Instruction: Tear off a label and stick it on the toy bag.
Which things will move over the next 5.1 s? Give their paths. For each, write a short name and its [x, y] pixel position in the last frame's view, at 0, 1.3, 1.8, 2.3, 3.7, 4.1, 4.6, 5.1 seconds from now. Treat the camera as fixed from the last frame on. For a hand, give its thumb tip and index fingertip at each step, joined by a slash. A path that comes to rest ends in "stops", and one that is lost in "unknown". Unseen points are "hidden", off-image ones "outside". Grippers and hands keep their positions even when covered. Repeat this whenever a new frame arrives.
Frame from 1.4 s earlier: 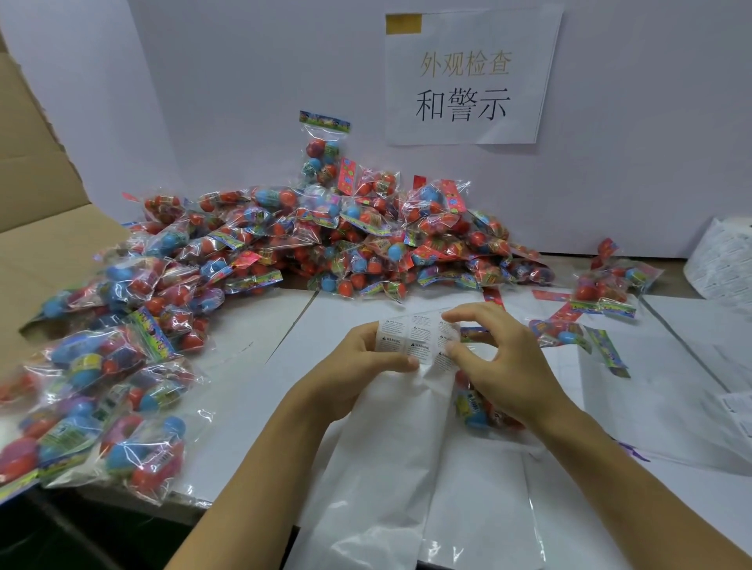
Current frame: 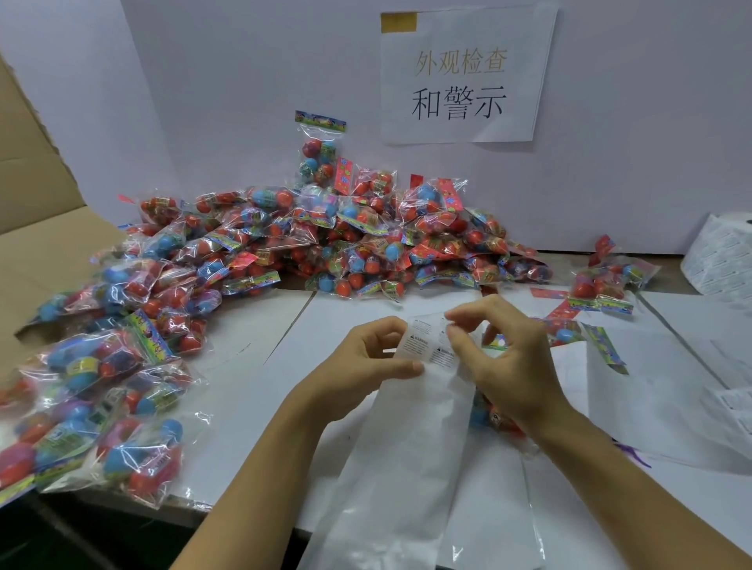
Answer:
white label backing strip: [397, 444] [398, 448] [400, 449] [374, 443] [368, 453] stops
small white label: [444, 355] [421, 346] [422, 347] [502, 292] [436, 326] [451, 318] [498, 282] [525, 270]
clear bag of toy eggs: [493, 411] [493, 411] [493, 411] [493, 411] [493, 411] [493, 411] [474, 381] [448, 340]
left hand: [426, 365]/[428, 344] [426, 354]/[431, 350] [427, 355]/[432, 360] [374, 330]/[372, 344] [424, 317]/[452, 323] [441, 339]/[448, 320] [464, 394]/[449, 351] [445, 339]/[412, 307]
right hand: [451, 328]/[446, 318] [423, 350]/[429, 338] [429, 349]/[424, 348] [516, 283]/[508, 290] [437, 330]/[436, 307] [452, 319]/[455, 325] [490, 299]/[498, 289] [457, 313]/[514, 272]

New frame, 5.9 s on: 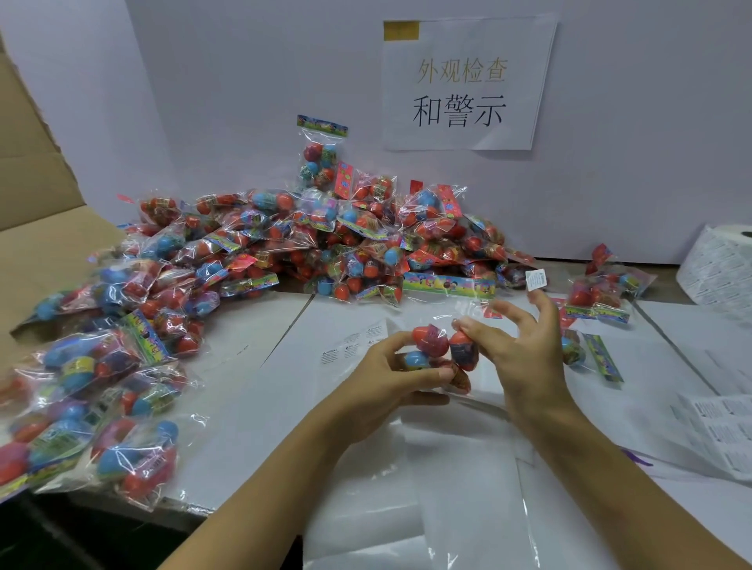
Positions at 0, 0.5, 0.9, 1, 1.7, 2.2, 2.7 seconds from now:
small white label: [536, 280] [470, 312] [431, 335] [431, 337] [432, 335] [427, 344] [416, 341]
clear bag of toy eggs: [444, 341] [413, 314] [408, 307] [408, 307] [402, 302] [403, 306] [398, 303]
left hand: [453, 368]/[446, 341] [416, 331]/[427, 326] [410, 327]/[423, 322] [419, 330]/[422, 321] [423, 330]/[417, 310] [421, 327]/[420, 315] [413, 322]/[415, 310]
right hand: [460, 319]/[523, 281] [471, 308]/[465, 311] [435, 334]/[433, 342] [434, 337]/[434, 344] [453, 315]/[462, 327] [439, 331]/[438, 344] [429, 335]/[428, 340]

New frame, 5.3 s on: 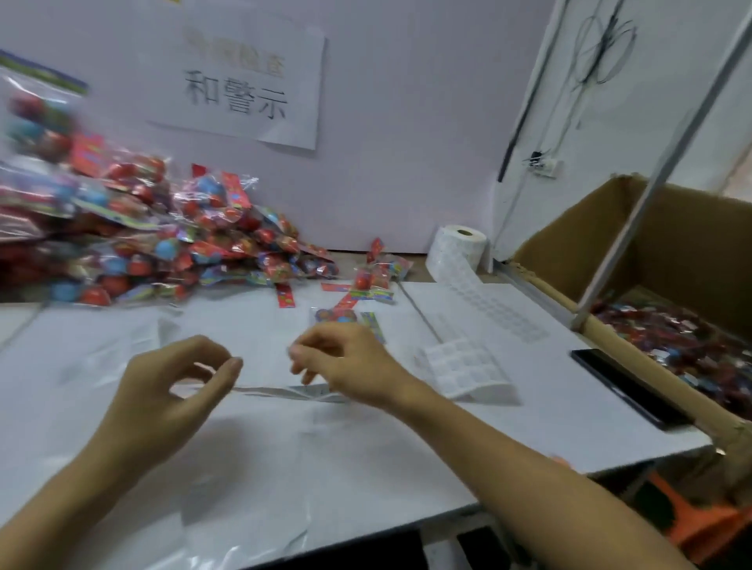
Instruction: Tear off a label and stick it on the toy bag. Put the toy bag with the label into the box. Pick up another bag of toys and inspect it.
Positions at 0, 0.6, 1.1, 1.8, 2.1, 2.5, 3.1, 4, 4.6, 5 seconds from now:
clear bag of toy eggs: outside outside outside outside outside outside [176, 328] [166, 334] [198, 393] [201, 378]
left hand: [244, 352]/[233, 372] [177, 351]/[163, 368] [123, 304]/[117, 314] outside outside outside [152, 273]/[184, 288] [146, 312]/[159, 306] [189, 324]/[218, 346] [204, 346]/[211, 342]
right hand: [300, 352]/[299, 360] [175, 410]/[174, 363] [177, 402]/[150, 391] [178, 403]/[155, 387] [178, 403]/[156, 387] [173, 404]/[152, 390] [187, 343]/[193, 332] [193, 358]/[194, 353] [219, 334]/[212, 325] [196, 342]/[197, 361]

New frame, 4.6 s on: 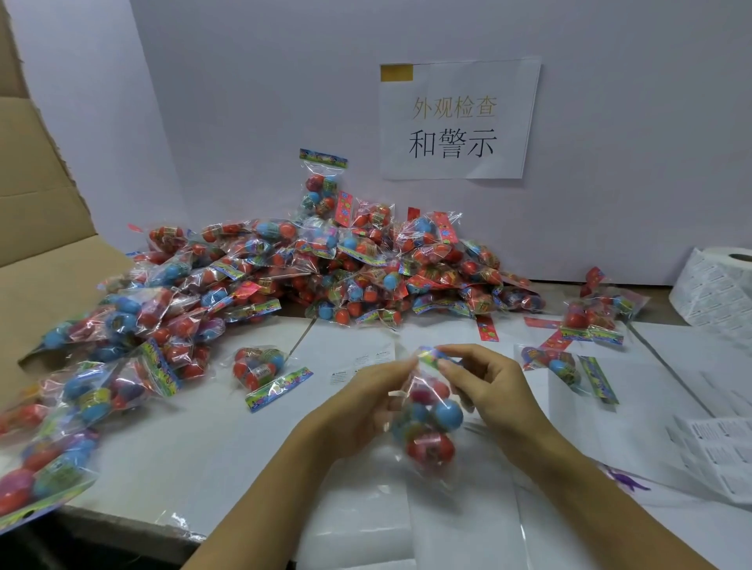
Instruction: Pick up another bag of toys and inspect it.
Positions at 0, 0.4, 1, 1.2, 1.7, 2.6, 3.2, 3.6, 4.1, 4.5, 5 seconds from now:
clear bag of toy eggs: [427, 417] [428, 403] [430, 396] [430, 392] [438, 383] [432, 368] [444, 346] [441, 347] [421, 355] [430, 366] [421, 388]
left hand: [421, 353]/[439, 375] [430, 374]/[433, 370] [423, 375]/[422, 372] [422, 374]/[421, 369] [432, 374]/[432, 369] [427, 361]/[431, 354] [413, 358]/[401, 324] [408, 363]/[413, 352] [419, 355]/[411, 345] [413, 374]/[424, 349] [417, 367]/[422, 370]
right hand: [439, 363]/[434, 354] [423, 369]/[420, 385] [432, 374]/[426, 374] [435, 370]/[428, 373] [446, 352]/[438, 370] [447, 353]/[454, 363] [454, 348]/[452, 339] [454, 348]/[451, 340] [447, 353]/[431, 354] [449, 341]/[439, 357] [426, 368]/[421, 376]

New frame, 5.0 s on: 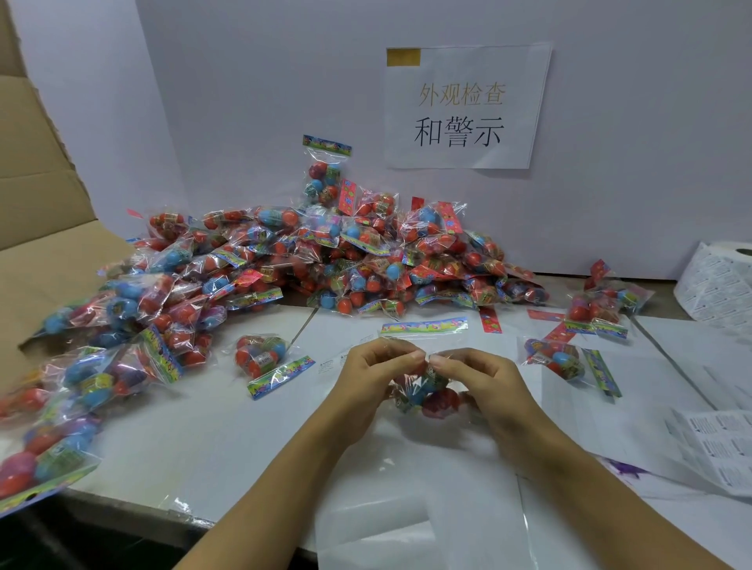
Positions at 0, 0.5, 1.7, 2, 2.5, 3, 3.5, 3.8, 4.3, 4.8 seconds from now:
clear bag of toy eggs: [425, 378] [445, 366] [433, 322] [429, 319] [450, 329] [452, 327] [449, 321] [449, 324] [459, 339] [447, 384]
left hand: [421, 357]/[426, 360] [441, 371]/[441, 357] [412, 357]/[415, 328] [414, 355]/[413, 324] [438, 393]/[457, 355] [429, 349]/[429, 362] [418, 343]/[432, 356] [411, 343]/[430, 352] [448, 384]/[448, 352] [440, 365]/[440, 371]
right hand: [430, 358]/[425, 366] [452, 337]/[438, 349] [455, 362]/[442, 372] [454, 355]/[476, 371] [433, 353]/[430, 342] [446, 340]/[434, 344] [445, 365]/[449, 334] [454, 372]/[453, 334] [473, 320]/[446, 325] [449, 335]/[433, 378]

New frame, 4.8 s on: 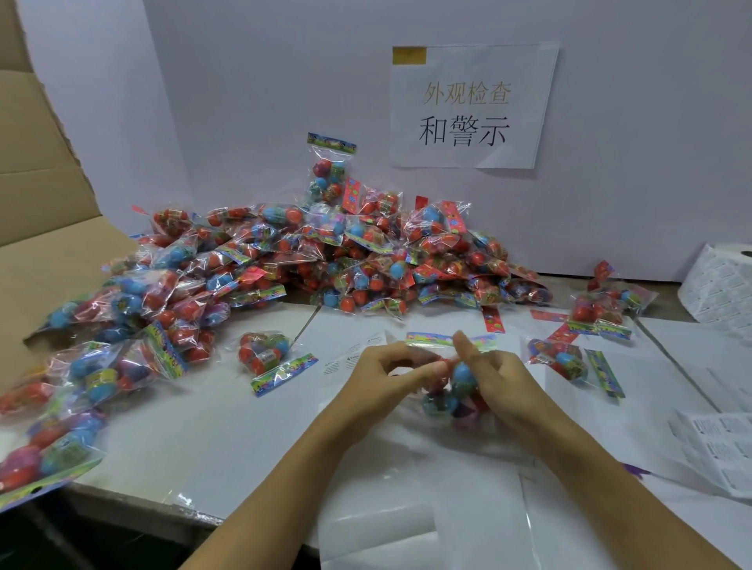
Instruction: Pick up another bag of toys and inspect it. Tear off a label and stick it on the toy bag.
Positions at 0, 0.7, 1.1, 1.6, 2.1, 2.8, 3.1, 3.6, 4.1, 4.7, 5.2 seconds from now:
white label backing strip: [374, 461] [374, 461] [371, 442] [425, 440] [425, 436] [409, 449] [414, 448] [404, 456] [396, 462] [390, 449] [373, 460]
clear bag of toy eggs: [454, 382] [462, 384] [499, 382] [495, 381] [489, 381] stops
small white label: hidden hidden hidden hidden hidden hidden hidden [434, 371] [424, 377] [488, 334] [445, 356]
left hand: [444, 364]/[444, 370] [402, 333]/[402, 339] [376, 363]/[355, 346] [389, 335]/[366, 299] [412, 334]/[414, 333] [421, 374]/[432, 351] [418, 354]/[434, 353] [430, 385]/[441, 366] [431, 388]/[435, 390] [399, 368]/[397, 369] [433, 345]/[440, 369]
right hand: [453, 334]/[436, 377] [453, 353]/[451, 372] [492, 342]/[542, 317] [435, 360]/[461, 316] [450, 360]/[469, 310] [445, 369]/[441, 340] [446, 366]/[443, 345] [434, 371]/[436, 354] [433, 377]/[432, 371] [496, 326]/[494, 326] [456, 354]/[455, 355]

